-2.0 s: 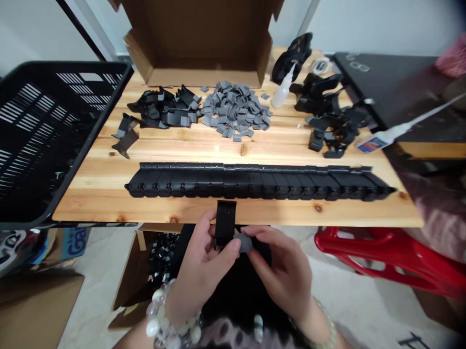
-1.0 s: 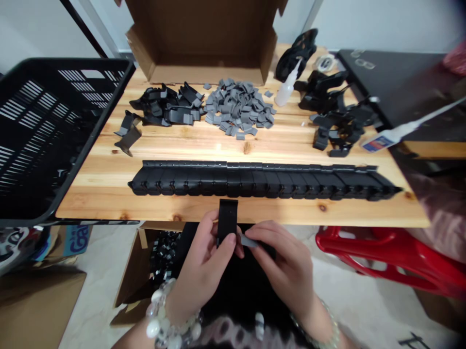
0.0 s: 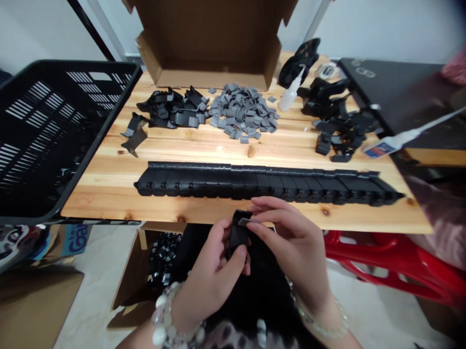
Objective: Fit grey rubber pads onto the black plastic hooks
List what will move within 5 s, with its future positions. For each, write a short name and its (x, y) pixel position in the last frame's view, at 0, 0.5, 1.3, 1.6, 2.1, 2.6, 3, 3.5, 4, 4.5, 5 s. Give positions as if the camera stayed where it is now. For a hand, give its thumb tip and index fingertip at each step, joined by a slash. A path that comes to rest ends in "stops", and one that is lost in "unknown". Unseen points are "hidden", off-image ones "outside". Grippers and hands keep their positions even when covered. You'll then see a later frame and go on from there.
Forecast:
black plastic hook: (239, 233) (239, 234) (237, 235) (237, 238) (240, 238) (239, 239) (238, 238) (236, 236) (240, 243) (237, 242) (233, 244)
left hand: (246, 241)/(245, 227) (247, 241)/(246, 228) (244, 243)/(244, 229) (243, 246)/(245, 229) (245, 246)/(244, 233) (246, 247)/(244, 232) (245, 246)/(244, 231) (244, 246)/(243, 232) (245, 248)/(245, 232) (242, 247)/(242, 230) (239, 248)/(237, 228)
right hand: (251, 221)/(251, 221) (248, 223)/(246, 225) (248, 225)/(246, 229) (245, 225)/(258, 225) (239, 225)/(231, 223) (239, 224)/(234, 232) (249, 220)/(236, 218) (254, 217)/(240, 214) (239, 225)/(231, 226) (234, 233)/(226, 228) (230, 227)/(221, 219)

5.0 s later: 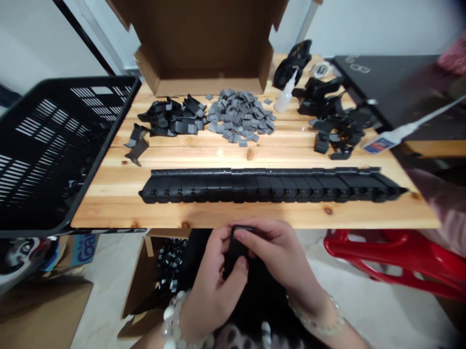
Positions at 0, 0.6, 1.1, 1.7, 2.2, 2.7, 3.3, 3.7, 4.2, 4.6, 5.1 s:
black plastic hook: (237, 247) (194, 185) (157, 143) stops
grey rubber pad: (242, 231) (201, 176) (190, 147) stops
pair of black hooks: (137, 142) (137, 142) (135, 141) (97, 147) hidden hidden hidden hidden hidden hidden hidden
large bunch of padded black hooks: (169, 118) (169, 118) (169, 118) (169, 118) (169, 118) (169, 118) (184, 118) (185, 117) (141, 91) (40, 291) (153, 269)
left hand: (243, 252)/(240, 232) (187, 185)/(193, 172) (154, 143)/(146, 132) (104, 146)/(108, 140) (81, 269)/(91, 241) (184, 152)/(187, 114) (180, 129)/(190, 107) (179, 127)/(190, 112) (142, 103)/(154, 79) (46, 289)/(69, 253) (150, 283)/(157, 259)
right hand: (233, 231)/(224, 224) (239, 213)/(233, 197) unknown

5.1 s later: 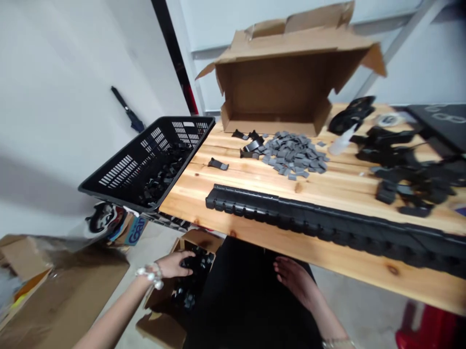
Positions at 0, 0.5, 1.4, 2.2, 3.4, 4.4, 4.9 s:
small bunch of padded black hooks: (252, 149) (252, 149) (245, 141) hidden hidden hidden hidden
pair of padded black hooks: (248, 136) (248, 136) (248, 136) (248, 136) (233, 141) hidden hidden
left hand: (188, 275)/(195, 257) (221, 162)/(229, 158) (244, 148)/(249, 139) (174, 261)/(179, 245) (227, 144)/(233, 136) (196, 254)/(202, 248) (205, 195)/(206, 199)
right hand: (281, 260)/(278, 259) (287, 258)/(282, 261) (294, 257)/(288, 257) (278, 258)/(277, 256) (292, 258)/(292, 257) unknown

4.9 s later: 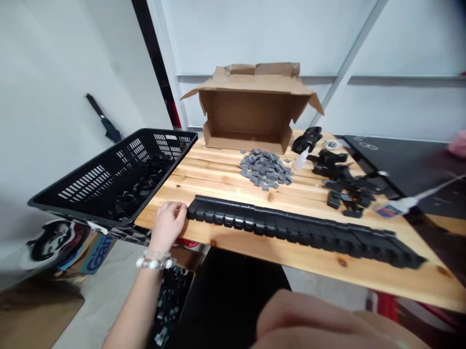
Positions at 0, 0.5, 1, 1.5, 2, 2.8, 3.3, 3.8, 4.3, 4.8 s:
black plastic hook: (191, 207) (186, 202) (223, 230) (251, 240) (249, 239) (263, 255) (263, 256) (265, 259) (264, 258) (211, 224)
grey rubber pad: hidden hidden (264, 186) (267, 245) (267, 248) (269, 241) (267, 241) (271, 245) (270, 243) (213, 215)
left hand: (187, 206)/(187, 210) (187, 199)/(186, 209) (223, 225)/(230, 227) (264, 242)/(253, 224) (262, 239)/(254, 230) (270, 259)/(270, 241) (268, 261)/(272, 242) (269, 265)/(274, 244) (268, 265)/(271, 244) (215, 226)/(217, 224)

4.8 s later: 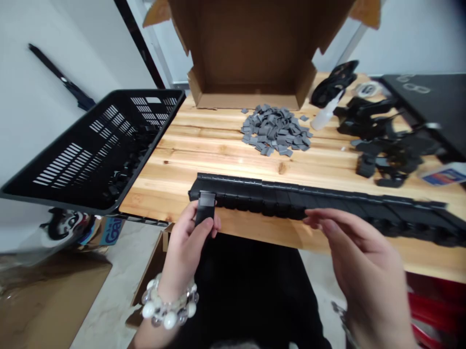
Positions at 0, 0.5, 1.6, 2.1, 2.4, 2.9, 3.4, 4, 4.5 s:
black plastic hook: (205, 210) (183, 192) (176, 195) (177, 195) (177, 194) (179, 195) hidden hidden (178, 194)
grey rubber pad: (207, 200) (189, 181) (184, 184) (185, 184) (184, 184) hidden hidden hidden (185, 183)
black plastic hook: (197, 185) (197, 185) (197, 185) (197, 185) (197, 185) (197, 185) (194, 188) (197, 191) (235, 204)
grey rubber pad: hidden hidden hidden hidden hidden hidden hidden (282, 148) (279, 225)
left hand: (210, 215)/(212, 211) (174, 185)/(177, 189) (186, 201)/(188, 186) (186, 203)/(187, 188) (190, 202)/(186, 187) (194, 205)/(187, 183) (198, 181)/(193, 187) (198, 183)/(193, 194) (229, 201)/(235, 208)
right hand: (321, 220)/(315, 213) (315, 216)/(311, 208) (298, 172)/(292, 176) (303, 179)/(299, 183) (308, 184)/(302, 187) (308, 176)/(304, 181) (283, 152)/(287, 155) (283, 152)/(285, 151) (286, 229)/(287, 223)

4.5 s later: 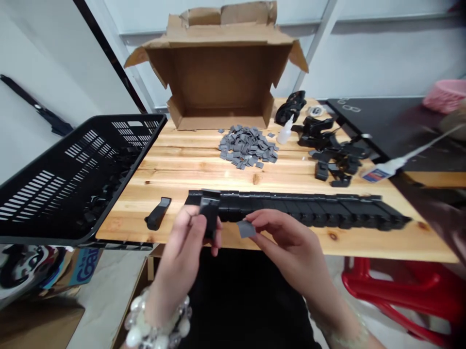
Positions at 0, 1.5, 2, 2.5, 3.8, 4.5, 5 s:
black plastic hook: (209, 215) (242, 240) (244, 242) (246, 244) (140, 205) (140, 211) (140, 211)
grey rubber pad: (247, 229) (247, 228) (247, 228) (250, 231) (145, 195) (146, 199) (146, 199)
black plastic hook: (193, 199) (193, 199) (193, 199) (193, 199) (193, 199) (191, 205) (179, 198)
left hand: (203, 213)/(209, 219) (246, 246)/(253, 233) (246, 250)/(248, 231) (246, 254)/(254, 239) (143, 209)/(149, 201) (186, 202)/(188, 196) (178, 200)/(177, 187)
right hand: (253, 232)/(252, 226) (254, 227)/(254, 228) (256, 227)/(253, 229) (251, 229)/(253, 214) (260, 215)/(257, 194) (237, 165)/(241, 165) (241, 165)/(242, 166)

